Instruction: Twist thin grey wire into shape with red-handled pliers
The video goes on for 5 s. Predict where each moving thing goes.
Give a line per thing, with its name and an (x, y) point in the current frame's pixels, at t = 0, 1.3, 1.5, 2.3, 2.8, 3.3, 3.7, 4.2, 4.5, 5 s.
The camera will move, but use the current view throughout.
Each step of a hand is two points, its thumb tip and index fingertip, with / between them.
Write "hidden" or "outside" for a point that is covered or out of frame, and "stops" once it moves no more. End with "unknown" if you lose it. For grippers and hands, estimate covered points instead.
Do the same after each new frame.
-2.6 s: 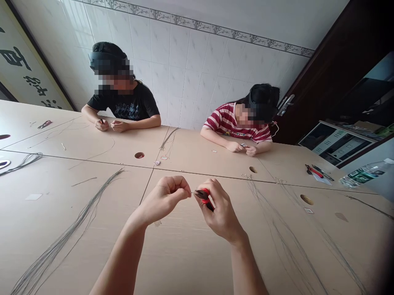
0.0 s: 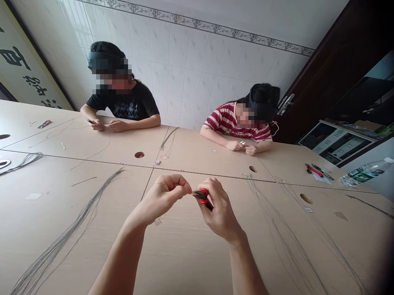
red-handled pliers: (203, 197) (197, 186) (199, 186) (202, 188) (205, 187) (205, 186) (204, 184) (201, 187) (198, 187) (209, 186)
thin grey wire strand: (191, 193) (188, 175) (189, 176) (197, 186) (201, 187) (193, 214) (193, 215) (192, 179) (189, 178) (195, 184)
left hand: (187, 189)/(188, 196) (186, 176)/(185, 183) (190, 178)/(187, 185) (196, 185)/(187, 193) (200, 187)/(182, 198) (199, 186)/(182, 198) (199, 184)/(183, 196) (191, 179)/(190, 186) (191, 177)/(187, 186) (193, 179)/(188, 189)
right hand: (202, 197)/(199, 199) (199, 195)/(196, 190) (199, 194)/(197, 191) (201, 191)/(199, 194) (203, 192)/(206, 198) (204, 192)/(208, 196) (204, 191)/(208, 195) (202, 193)/(203, 195) (198, 194)/(196, 194) (198, 187)/(199, 190)

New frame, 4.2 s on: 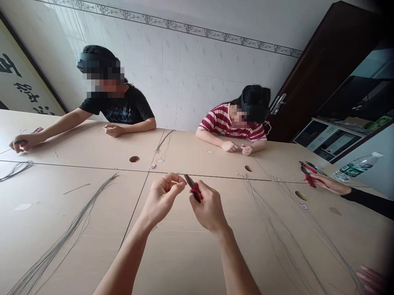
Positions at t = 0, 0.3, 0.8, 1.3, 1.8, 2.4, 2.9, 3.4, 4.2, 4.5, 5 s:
red-handled pliers: (195, 189) (192, 190) (201, 188) (202, 190) (200, 191) (206, 189) (226, 179) (207, 192) (203, 196) (207, 192) (211, 192)
thin grey wire strand: (185, 182) (182, 181) (188, 187) (188, 188) (188, 188) (188, 185) (187, 190) (187, 195) (190, 195) (192, 197) (195, 192)
left hand: (184, 182)/(183, 190) (183, 180)/(180, 189) (185, 182)/(181, 192) (185, 184)/(182, 194) (188, 183)/(185, 192) (158, 171)/(169, 171) unknown
right hand: (195, 195)/(197, 197) (191, 197)/(189, 197) (190, 190)/(192, 193) (191, 191)/(195, 198) (190, 191)/(193, 198) (198, 188)/(201, 194) (220, 178)/(223, 184) (199, 191)/(202, 198) (194, 196)/(199, 201) (195, 195)/(200, 203) (201, 191)/(205, 198)

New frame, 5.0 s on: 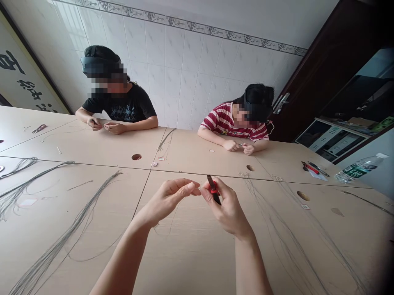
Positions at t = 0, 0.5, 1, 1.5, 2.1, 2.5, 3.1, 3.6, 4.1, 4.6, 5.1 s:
red-handled pliers: (214, 190) (214, 191) (206, 197) (209, 201) (225, 193) (217, 193) (207, 201) (212, 197) (210, 197) (208, 196) (207, 197)
thin grey wire strand: (198, 189) (187, 192) (184, 192) (185, 197) (197, 190) (187, 190) (181, 194) (194, 191) (182, 222) (184, 222) (185, 220)
left hand: (195, 185)/(201, 194) (168, 214)/(186, 251) (121, 163)/(142, 146) (170, 165)/(187, 166) (206, 217)/(208, 257) unknown
right hand: (204, 189)/(207, 196) (205, 189)/(208, 195) (198, 196)/(201, 201) (200, 200)/(202, 206) (213, 187)/(215, 195) (206, 190)/(208, 196) (196, 197)/(198, 203) (200, 192)/(202, 199) (202, 192)/(203, 197) (201, 191)/(201, 196) (199, 192)/(200, 198)

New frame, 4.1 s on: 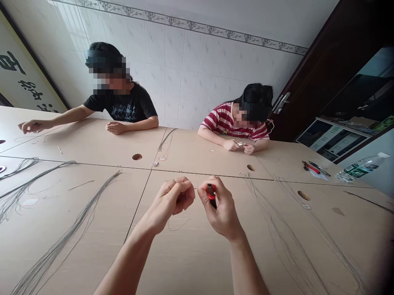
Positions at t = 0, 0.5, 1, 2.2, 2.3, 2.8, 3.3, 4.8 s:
red-handled pliers: (211, 196) (209, 195) (208, 196) (206, 193) (204, 190) (194, 188) (195, 188) (200, 189)
thin grey wire strand: (183, 221) (185, 221) (186, 219) (183, 215) (182, 215) (181, 175) (185, 178) (194, 189)
left hand: (189, 183)/(187, 201) (188, 187)/(186, 197) (188, 189)/(186, 195) (187, 185)/(185, 192) (185, 183)/(183, 190) (179, 176)/(175, 184) (185, 179)/(185, 186) (191, 187)/(174, 201)
right hand: (203, 191)/(204, 196) (202, 191)/(202, 195) (200, 192)/(200, 197) (199, 190)/(199, 193) (199, 190)/(198, 189) (198, 196)/(192, 189) (197, 195)/(194, 190) (201, 195)/(202, 198)

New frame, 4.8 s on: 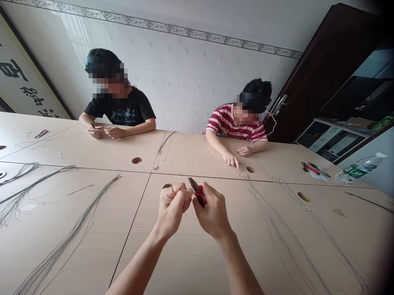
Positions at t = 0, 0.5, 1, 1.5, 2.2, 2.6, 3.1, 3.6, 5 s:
red-handled pliers: (198, 192) (199, 191) (198, 192) (209, 188) (210, 191) (208, 194) (207, 197) (206, 200) (217, 193)
left hand: (189, 190)/(172, 204) (189, 191)/(173, 204) (186, 186)/(184, 196) (187, 184)/(184, 195) (185, 187)/(190, 193) (187, 188)/(186, 197) (188, 190)/(193, 181) (190, 195)/(192, 198) (194, 189)/(191, 198)
right hand: (199, 198)/(201, 201) (199, 198)/(201, 200) (200, 197)/(199, 200) (197, 191)/(195, 189) (197, 190)/(201, 198) (198, 191)/(202, 198) (203, 194)/(201, 197) (201, 198)/(200, 201) (206, 191)/(206, 192)

